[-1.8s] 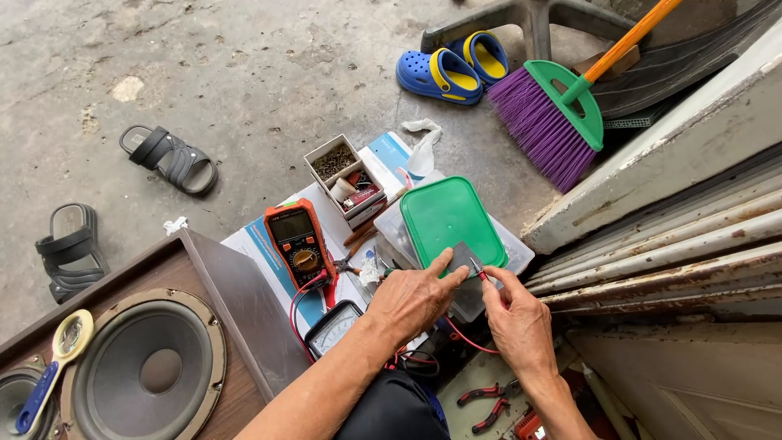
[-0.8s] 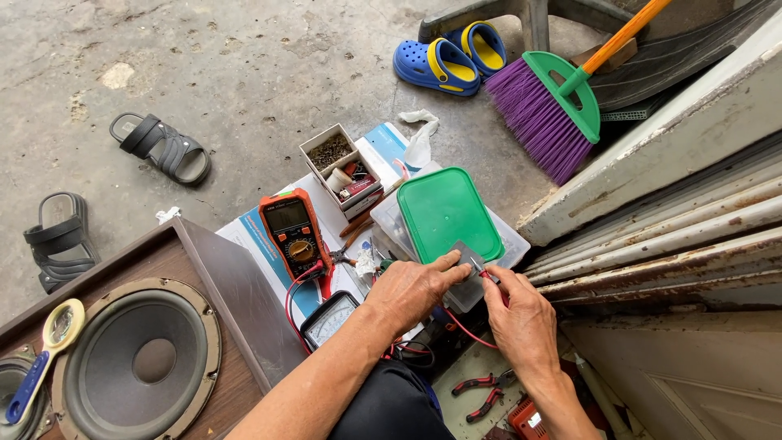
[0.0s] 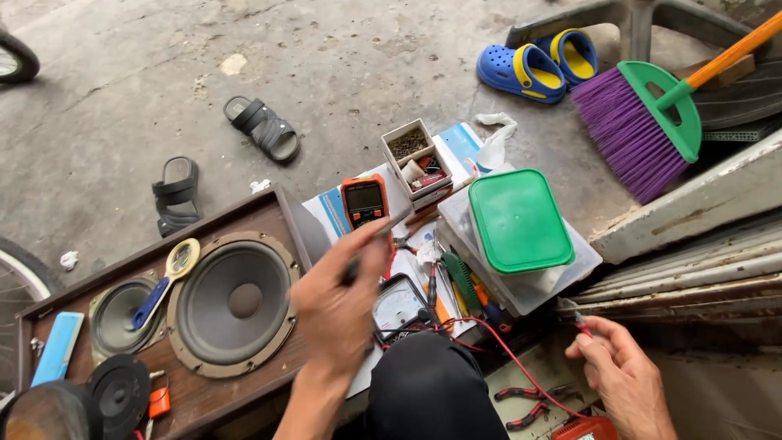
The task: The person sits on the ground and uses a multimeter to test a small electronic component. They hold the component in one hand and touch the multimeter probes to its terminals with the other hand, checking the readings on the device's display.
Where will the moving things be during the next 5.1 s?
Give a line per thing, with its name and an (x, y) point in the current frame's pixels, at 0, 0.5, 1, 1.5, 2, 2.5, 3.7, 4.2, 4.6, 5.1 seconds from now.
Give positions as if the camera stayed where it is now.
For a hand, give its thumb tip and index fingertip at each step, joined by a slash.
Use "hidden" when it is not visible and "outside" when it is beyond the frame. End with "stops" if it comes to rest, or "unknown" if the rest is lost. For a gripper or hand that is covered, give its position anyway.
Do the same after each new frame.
small gray square piece: (393, 222) (298, 349) (306, 328) (260, 325) (272, 326) (286, 324) (287, 321) (302, 318) (319, 319) (315, 322)
red multimeter probe: (585, 330) (568, 277) (495, 319) hidden hidden hidden hidden (410, 339) (359, 323) (366, 316)
black multimeter probe: (351, 271) (260, 421) (273, 344) (232, 354) (244, 358) (259, 356) (257, 348) (265, 338) (287, 328) (289, 325)
left hand: (381, 245)/(385, 225) (294, 380)/(295, 352) (291, 340)/(302, 321) (253, 340)/(255, 339) (264, 340)/(268, 340) (277, 336)/(282, 338) (276, 336)/(282, 335) (290, 332)/(292, 330) (311, 329)/(305, 329) (313, 323)/(304, 342)
right hand: (583, 337)/(579, 324) (559, 271)/(551, 255) (487, 274)/(466, 248) (341, 314)/(349, 315) (329, 294)/(339, 300) (307, 233)/(322, 237) (340, 326)/(356, 336) (405, 321)/(385, 293) (344, 330)/(346, 325) (354, 319)/(354, 313)

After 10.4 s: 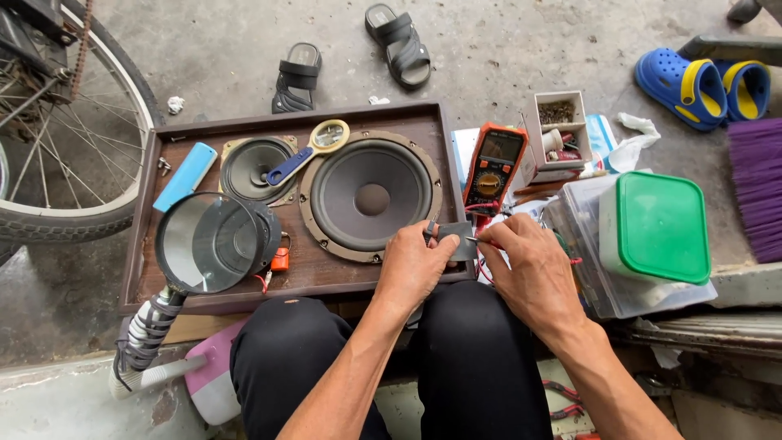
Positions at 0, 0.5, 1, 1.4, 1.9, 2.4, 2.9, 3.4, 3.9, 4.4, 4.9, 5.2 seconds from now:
left hand: (452, 243)/(449, 248) (452, 243)/(448, 247) (461, 236)/(450, 249) (470, 236)/(457, 247) (461, 241)/(455, 250) stops
right hand: (482, 246)/(485, 244) (484, 252)/(483, 251) (482, 247)/(481, 248) (486, 255)/(481, 234) (491, 247)/(483, 238) (488, 249)/(478, 240) (489, 246)/(480, 238) (493, 255)/(483, 245) (495, 263)/(484, 251) (493, 258)/(483, 247) (492, 254)/(483, 244) (493, 251)/(482, 244)

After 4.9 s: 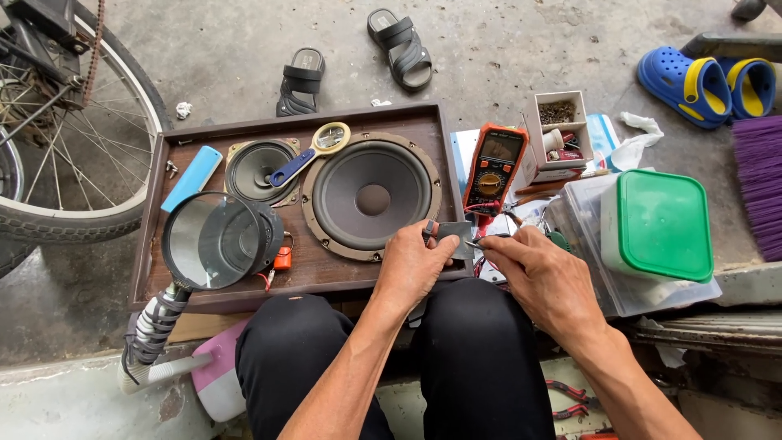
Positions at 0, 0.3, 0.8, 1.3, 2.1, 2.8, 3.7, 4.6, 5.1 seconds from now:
small gray square piece: (456, 238) (455, 239) (456, 239) (454, 239) (455, 239) (456, 239) (456, 239) (462, 229) (471, 228)
black multimeter probe: (428, 231) (427, 231) (428, 232) (427, 232) (428, 232) (429, 232) (430, 232) (436, 241) (444, 242)
left hand: (455, 244)/(451, 248) (456, 244)/(451, 249) (454, 243)/(447, 248) (451, 242)/(446, 250) (455, 242)/(445, 254) (455, 241)/(447, 253) (454, 240)/(447, 251) (456, 236)/(476, 235) (487, 239)/(488, 237)

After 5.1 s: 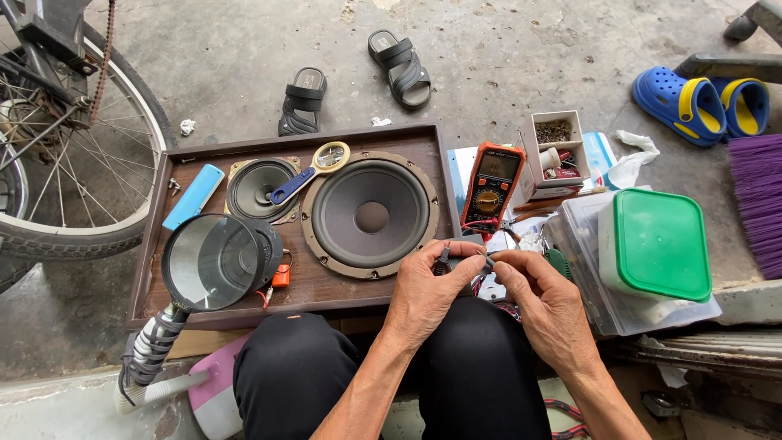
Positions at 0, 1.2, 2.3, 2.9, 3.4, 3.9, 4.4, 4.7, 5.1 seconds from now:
small gray square piece: (468, 248) (463, 245) (449, 262) (454, 263) stops
red multimeter probe: (503, 270) (502, 267) (505, 272) (491, 274) stops
black multimeter probe: (441, 262) (442, 264) (424, 260) (427, 255) stops
left hand: (484, 260)/(484, 257) (480, 263)/(483, 257) (452, 266)/(438, 238) (452, 264)/(449, 271) (453, 265)/(432, 278) (453, 265)/(437, 278) stops
right hand: (500, 270)/(490, 263) (498, 275)/(494, 264) (499, 283)/(495, 263) (485, 274)/(476, 266) (485, 281)/(476, 266) stops

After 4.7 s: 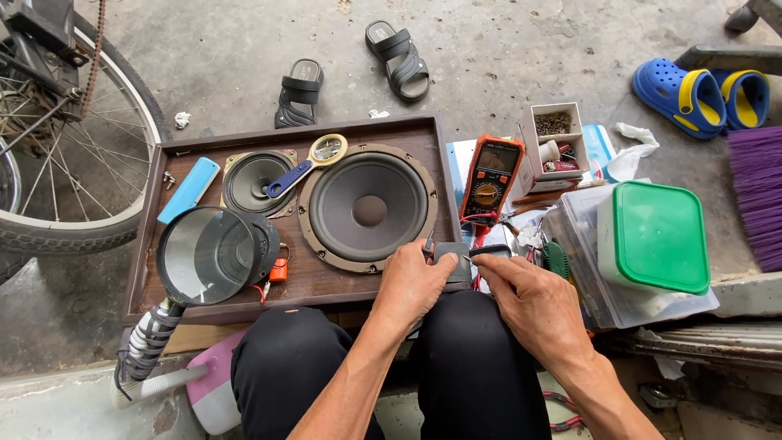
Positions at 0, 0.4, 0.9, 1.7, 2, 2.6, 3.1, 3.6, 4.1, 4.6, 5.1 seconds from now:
right hand: (483, 274)/(476, 258) (483, 276)/(477, 261) (482, 278)/(472, 269) (479, 271)/(472, 262) (482, 271)/(472, 264) (482, 264)/(473, 260) (480, 261)/(476, 261) (481, 268)/(477, 263) (477, 265)/(477, 263) (482, 275)/(486, 271) (483, 277)/(485, 274)

